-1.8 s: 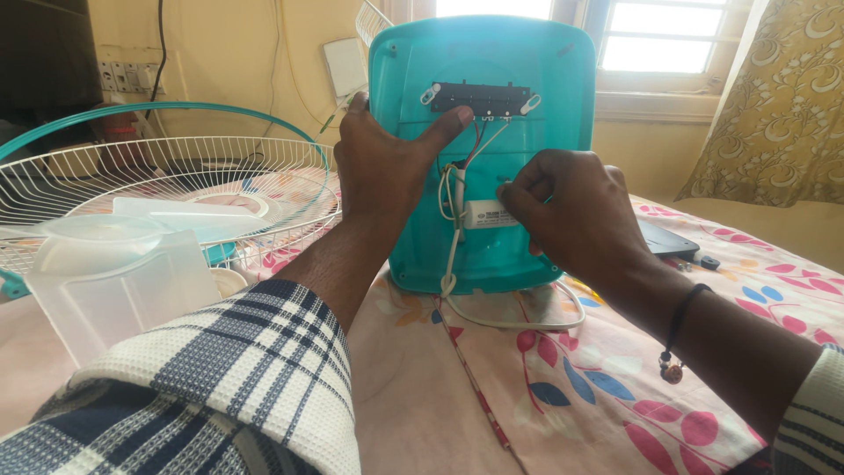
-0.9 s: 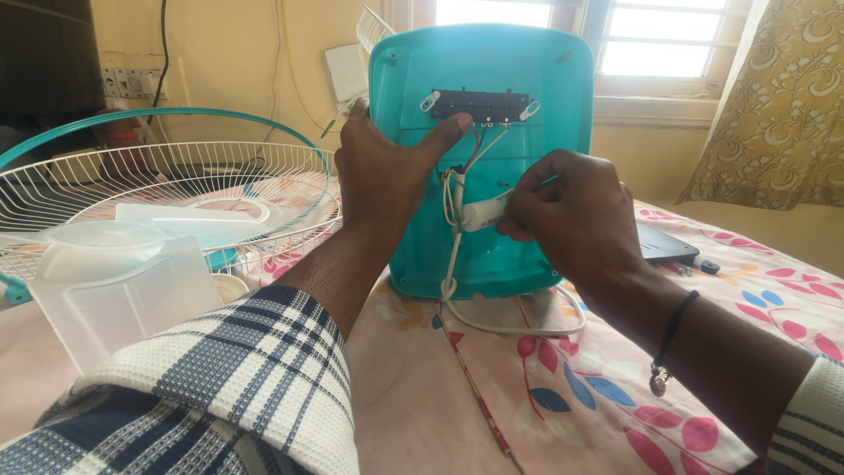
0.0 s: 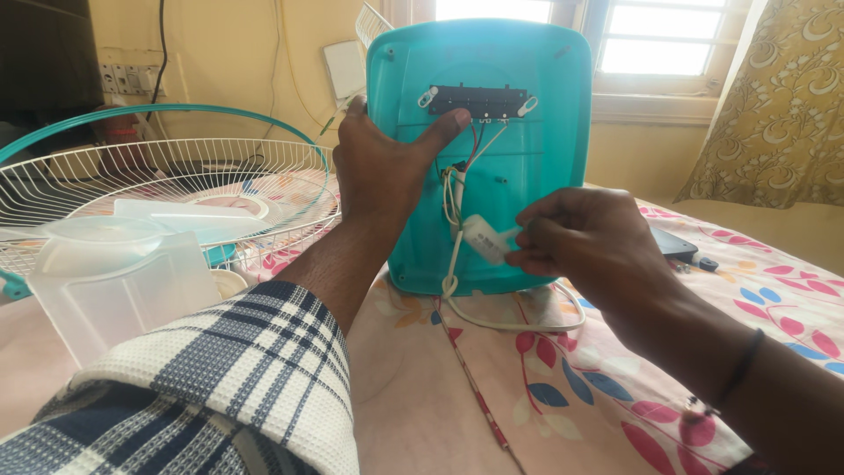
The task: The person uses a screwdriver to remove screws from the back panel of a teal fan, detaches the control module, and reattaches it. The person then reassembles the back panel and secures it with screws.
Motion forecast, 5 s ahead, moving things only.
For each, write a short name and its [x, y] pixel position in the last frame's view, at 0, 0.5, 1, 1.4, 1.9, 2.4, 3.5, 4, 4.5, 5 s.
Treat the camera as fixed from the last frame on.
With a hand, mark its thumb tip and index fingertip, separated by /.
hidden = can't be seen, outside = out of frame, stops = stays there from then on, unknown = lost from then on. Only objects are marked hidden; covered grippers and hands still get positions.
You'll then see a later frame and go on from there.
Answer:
black push-button switch module: [477, 102] [477, 102] [477, 102] [477, 102] [477, 102] [477, 102] [496, 114] [527, 120] [533, 187] [527, 242]
white cylindrical capacitor: [485, 239] [446, 254] stops
left hand: [466, 115]/[402, 102] [460, 115]/[402, 102] [459, 111]/[412, 94] [460, 111]/[409, 94] [460, 113]/[404, 101] [451, 121]/[404, 108] [427, 132]/[384, 106] [430, 134]/[380, 106] [428, 131]/[380, 101] [431, 131]/[366, 95]
right hand: [528, 228]/[522, 224] [625, 202]/[625, 207] [641, 251]/[644, 243] [634, 274]/[632, 276] [630, 239]/[623, 233] [517, 155]/[501, 155] [532, 121]/[514, 132] [541, 112]/[523, 131] [567, 138]/[543, 195] [502, 219]/[522, 249]

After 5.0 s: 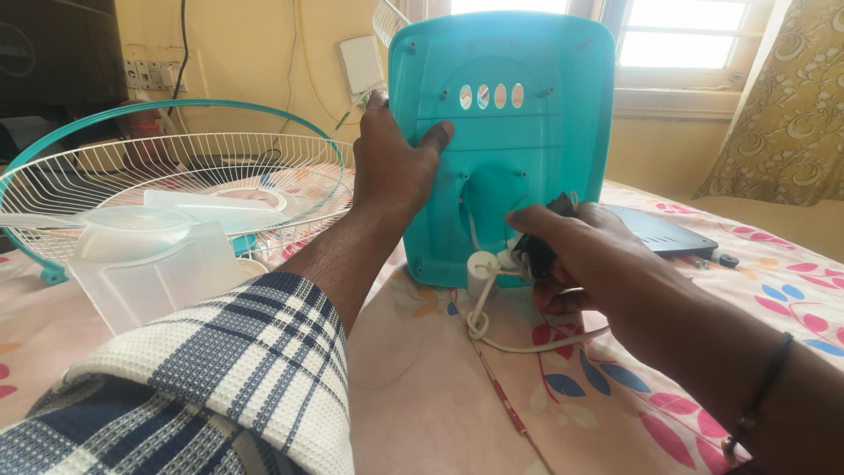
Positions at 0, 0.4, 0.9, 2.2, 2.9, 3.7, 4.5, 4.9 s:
teal table fan body: [498, 149] [497, 149] [494, 149] [495, 147] [490, 151] [507, 146] [467, 152] [464, 150]
black push-button switch module: [543, 237] [528, 246] [536, 261] [530, 319] [534, 311] stops
left hand: [448, 126]/[384, 90] [446, 128]/[393, 98] [444, 127]/[385, 95] [444, 126]/[401, 98] [439, 130]/[400, 110] [436, 214]/[386, 190] [387, 228]/[376, 222] [392, 227]/[376, 224]
right hand: [518, 213]/[538, 245] [497, 233]/[509, 237] [507, 245]/[510, 246] [510, 255]/[515, 277] [563, 207]/[564, 203] [561, 237]/[556, 228] [535, 232]/[537, 241] [590, 200]/[583, 213]

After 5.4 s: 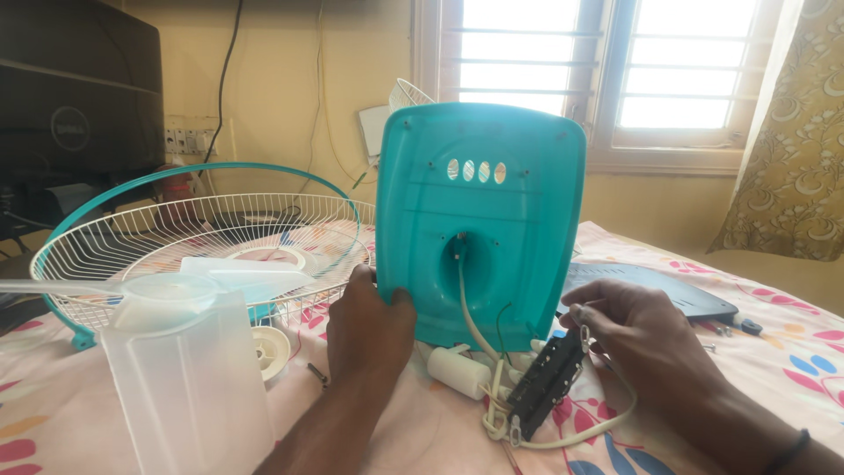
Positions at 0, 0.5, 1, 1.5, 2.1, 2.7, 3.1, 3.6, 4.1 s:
teal table fan body: [475, 222] [488, 229] [481, 226] [475, 225] [475, 225] [419, 227] [428, 224] [427, 229] [385, 231]
left hand: [399, 288]/[383, 282] [391, 286]/[388, 277] [388, 285]/[380, 286] [387, 269]/[365, 248] [428, 245]/[342, 214] [336, 265]/[328, 250] [341, 263]/[337, 250] [333, 228]/[336, 251] [297, 225]/[313, 254]
right hand: [570, 304]/[562, 310] [598, 304]/[587, 301] [600, 307]/[603, 291] [662, 243]/[633, 282] [561, 278]/[547, 231] [537, 292]/[512, 243] [529, 289]/[537, 248] [518, 281]/[508, 242] [513, 246]/[515, 234]

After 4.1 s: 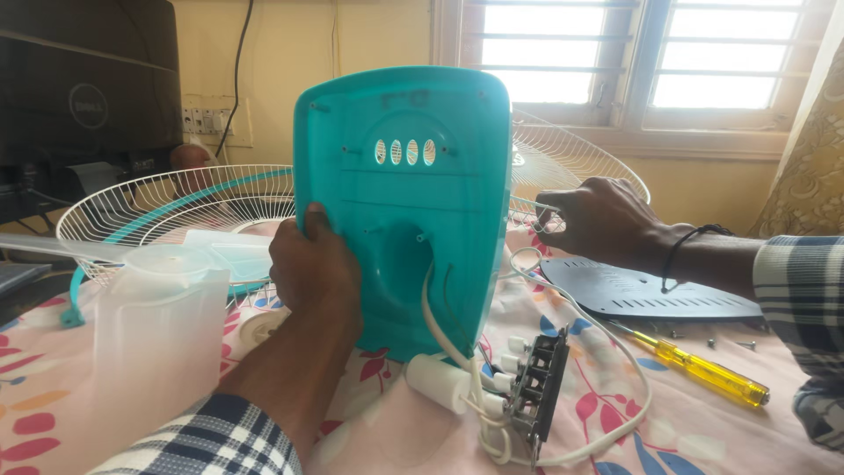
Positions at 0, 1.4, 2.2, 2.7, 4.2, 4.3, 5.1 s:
teal table fan body: [404, 214] [368, 206] [353, 210] [365, 199] [375, 238] stops
left hand: [313, 206]/[329, 236] [311, 205]/[311, 221] [364, 180]/[391, 221] [442, 246]/[369, 172] [423, 218]/[426, 213] [494, 220]/[497, 213] [325, 297]/[307, 270]
right hand: [538, 231]/[540, 218] [542, 259]/[551, 230] [532, 294]/[534, 248] [587, 305]/[580, 231] [650, 234]/[628, 232] [650, 242]/[628, 240] [580, 334]/[578, 340]

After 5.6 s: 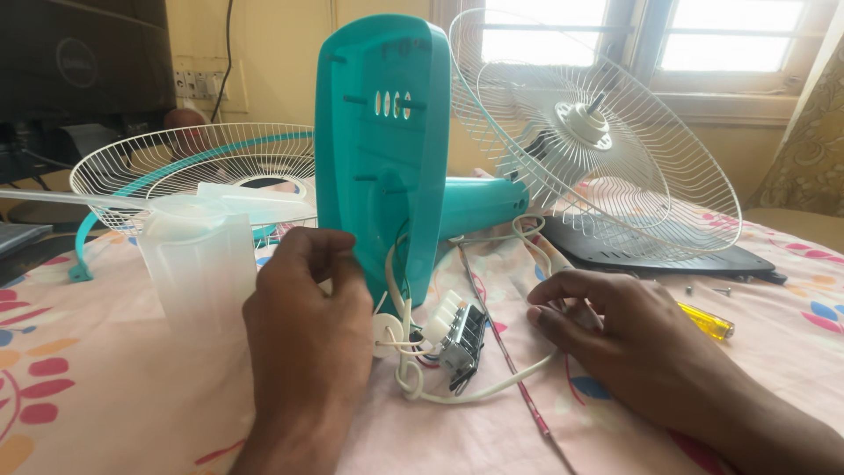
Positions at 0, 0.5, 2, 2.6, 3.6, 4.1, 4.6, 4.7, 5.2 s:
teal table fan body: [384, 158] [390, 154] [426, 162] [391, 142] [380, 158] [380, 166] stops
left hand: [343, 245]/[343, 242] [447, 243]/[414, 234] [350, 184]/[320, 158] [370, 125]/[372, 137] [458, 168]/[409, 86] [459, 163]/[411, 93] [466, 185]/[421, 103] stops
right hand: [540, 316]/[549, 314] [548, 299]/[560, 266] [437, 220]/[429, 198] [709, 203]/[710, 245] [704, 187]/[689, 223] [747, 229]/[715, 248] [785, 228]/[715, 222] [786, 261]/[717, 225] [742, 188]/[718, 203]

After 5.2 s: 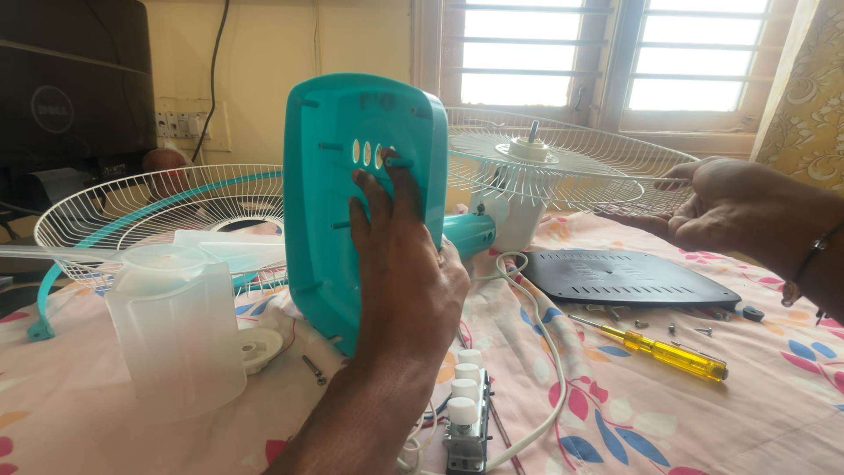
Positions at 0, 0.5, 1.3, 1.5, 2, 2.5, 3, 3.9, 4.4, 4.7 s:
teal table fan body: [363, 211] [351, 213] [374, 210] [391, 202] [422, 221] [433, 223] [418, 223] [436, 204] [469, 193] [483, 192]
left hand: [442, 237]/[389, 161] [420, 218]/[371, 150] [455, 213]/[383, 152] [494, 192]/[405, 146] [369, 140]/[364, 181] [326, 212]/[320, 210] [362, 171]/[384, 212] [394, 186]/[397, 203] [416, 188]/[408, 215] [425, 188]/[426, 210]
right hand: [710, 219]/[690, 233] [715, 217]/[702, 226] [705, 200]/[695, 225] [704, 195]/[692, 226] [686, 182]/[671, 233] [696, 260]/[668, 270] [701, 263]/[704, 326] [674, 228]/[661, 242] [621, 183]/[607, 187] [608, 167]/[591, 173]

